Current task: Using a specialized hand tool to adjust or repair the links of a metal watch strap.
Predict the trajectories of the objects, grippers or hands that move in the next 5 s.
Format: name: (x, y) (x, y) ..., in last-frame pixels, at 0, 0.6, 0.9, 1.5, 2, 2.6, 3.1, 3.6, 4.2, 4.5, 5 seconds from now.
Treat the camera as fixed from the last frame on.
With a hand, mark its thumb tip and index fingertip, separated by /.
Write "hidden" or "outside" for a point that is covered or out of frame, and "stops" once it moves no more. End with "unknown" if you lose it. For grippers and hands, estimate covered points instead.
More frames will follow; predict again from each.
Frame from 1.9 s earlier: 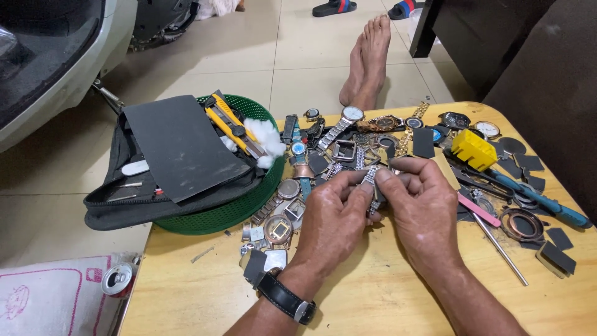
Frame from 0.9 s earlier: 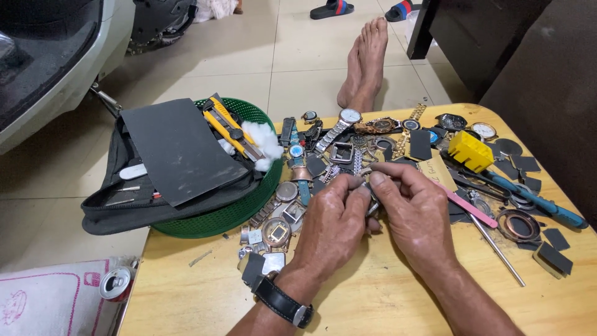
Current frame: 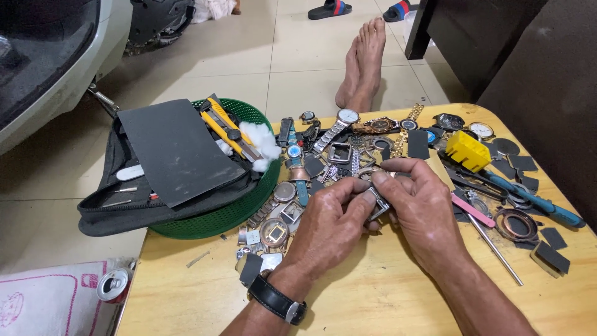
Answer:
left hand: (370, 196)/(379, 196) (370, 199)/(378, 197) (372, 198)/(379, 196) (368, 198)/(375, 195) (364, 195)/(372, 190) (369, 198)/(377, 195) (361, 190)/(367, 186) (365, 193)/(371, 190) (366, 192)/(374, 188) (364, 192)/(370, 188) (371, 197)/(381, 196)
right hand: (381, 177)/(386, 167) (379, 174)/(385, 167) (380, 172)/(387, 165) (383, 175)/(388, 166) (379, 179)/(392, 165) (385, 172)/(393, 165) (378, 179)/(386, 157) (379, 179)/(389, 162) (392, 166)/(400, 164) (388, 169)/(398, 163) (386, 170)/(396, 166)

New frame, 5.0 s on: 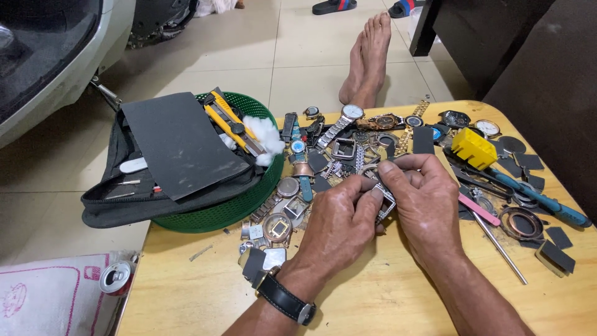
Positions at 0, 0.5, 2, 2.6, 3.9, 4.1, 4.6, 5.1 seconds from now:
silver rectangular watch case with metal link strap: (384, 201) (379, 187) (366, 186) (366, 187) (373, 188) (366, 183) (371, 185) (366, 185)
left hand: (374, 192)/(384, 191) (369, 184)/(366, 170) (353, 179)/(361, 178) (354, 177)/(366, 182) (358, 181)/(365, 188) (350, 179)/(358, 179) (352, 181)/(363, 175) (349, 177)/(358, 171)
right hand: (389, 165)/(399, 162) (394, 165)/(405, 159) (372, 177)/(382, 164) (366, 179)/(383, 166) (385, 167)/(396, 159) (367, 182)/(383, 161) (391, 169)/(398, 159) (379, 175)/(391, 160)

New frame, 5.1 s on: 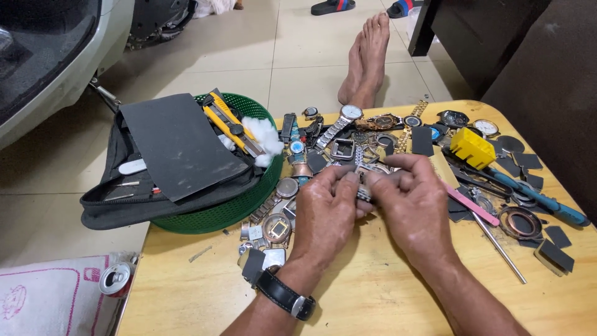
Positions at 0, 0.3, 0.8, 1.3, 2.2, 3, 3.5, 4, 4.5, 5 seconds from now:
silver rectangular watch case with metal link strap: (364, 186) (367, 186) (371, 183) (382, 185) (379, 188) (376, 197) (377, 196) (377, 197) (377, 196) (372, 192)
left hand: (347, 177)/(356, 171) (348, 180)/(361, 173) (361, 185)/(354, 162) (368, 177)/(353, 170) (368, 189)/(376, 184) (360, 191)/(373, 187) (359, 190)/(373, 187) (360, 192)/(374, 190) (357, 191)/(372, 187) (355, 187)/(368, 183)
right hand: (377, 175)/(389, 160) (381, 170)/(390, 162) (382, 171)/(389, 161) (393, 164)/(398, 163) (391, 165)/(399, 158) (381, 172)/(385, 161) (381, 174)/(390, 159) (381, 172)/(390, 158) (374, 175)/(380, 162) (378, 177)/(386, 161)

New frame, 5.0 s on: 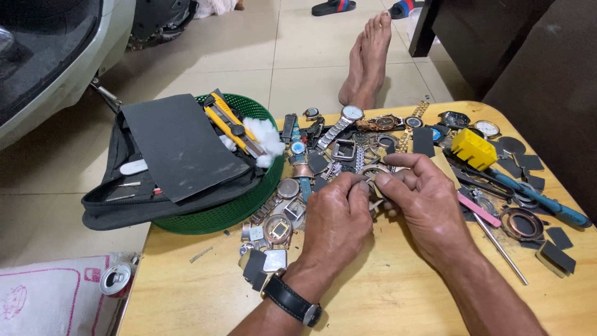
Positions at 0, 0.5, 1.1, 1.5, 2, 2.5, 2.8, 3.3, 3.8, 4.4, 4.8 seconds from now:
silver rectangular watch case with metal link strap: (374, 193) (369, 189) (366, 186) (375, 183) (377, 183) (372, 187) (375, 189) (383, 188) (385, 190) (388, 192) (374, 187)
left hand: (357, 188)/(370, 184) (351, 184)/(361, 177) (350, 180)/(357, 178) (370, 180)/(359, 176) (378, 201)/(389, 190) (359, 185)/(376, 182) (357, 186)/(376, 185) (367, 185)/(377, 192) (372, 184)/(378, 191) (374, 187)/(382, 198) (364, 183)/(372, 189)
right hand: (380, 178)/(388, 162) (379, 177)/(391, 162) (374, 181)/(387, 160) (391, 166)/(397, 160) (388, 175)/(390, 166) (386, 168)/(390, 165) (388, 166)/(393, 162) (395, 164)/(407, 163) (393, 169)/(405, 163) (396, 164)/(404, 162) (384, 174)/(395, 163)

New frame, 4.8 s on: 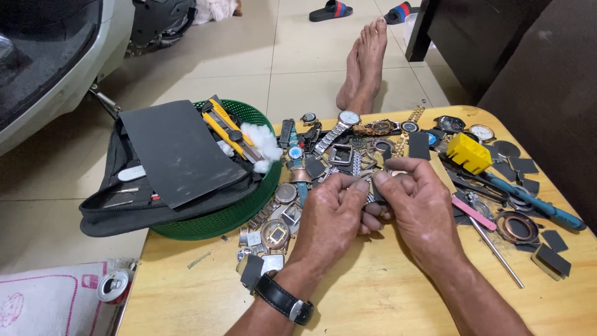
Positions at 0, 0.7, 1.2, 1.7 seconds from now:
silver rectangular watch case with metal link strap: (371, 189) (369, 188) (380, 198) (381, 200)
left hand: (362, 185)/(370, 191) (357, 181)/(365, 187) (369, 198)/(385, 196) (369, 198)/(381, 196)

